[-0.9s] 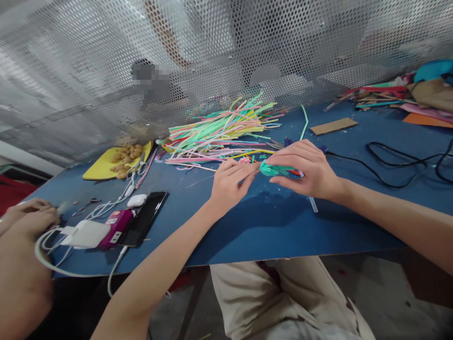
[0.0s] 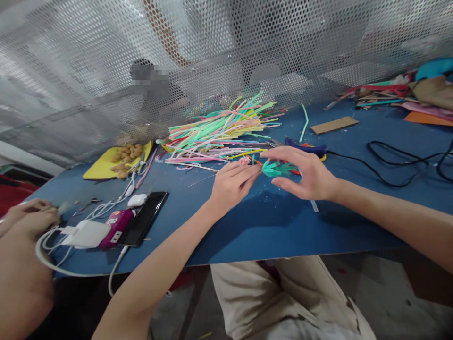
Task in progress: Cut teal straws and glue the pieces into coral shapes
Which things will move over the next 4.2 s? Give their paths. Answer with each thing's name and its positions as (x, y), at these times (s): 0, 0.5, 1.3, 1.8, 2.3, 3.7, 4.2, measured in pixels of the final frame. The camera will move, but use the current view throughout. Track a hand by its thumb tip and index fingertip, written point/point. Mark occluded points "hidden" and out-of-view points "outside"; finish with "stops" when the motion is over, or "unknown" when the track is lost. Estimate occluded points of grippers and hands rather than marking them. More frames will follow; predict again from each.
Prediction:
teal straw coral cluster: (277, 169) (276, 172) (274, 168) (274, 168) (258, 153) (270, 176) (267, 173)
left hand: (257, 174)/(262, 170) (258, 175)/(263, 172) (256, 174)/(258, 171) (258, 175)/(259, 172) (244, 162)/(245, 162) (262, 184)/(262, 192) (262, 181)/(262, 170)
right hand: (273, 183)/(262, 156) (273, 180)/(263, 167) (273, 180)/(263, 153) (273, 180)/(264, 161) (275, 179)/(271, 139) (281, 175)/(275, 170) (284, 174)/(276, 176)

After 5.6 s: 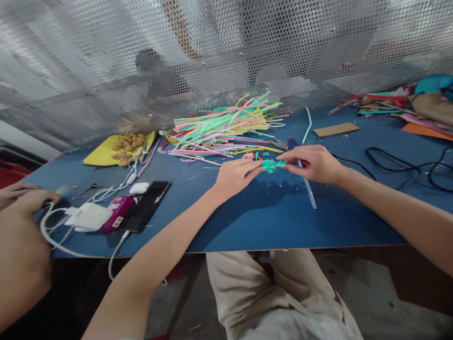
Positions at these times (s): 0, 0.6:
right hand: (285, 168)/(278, 161) (279, 169)/(284, 174)

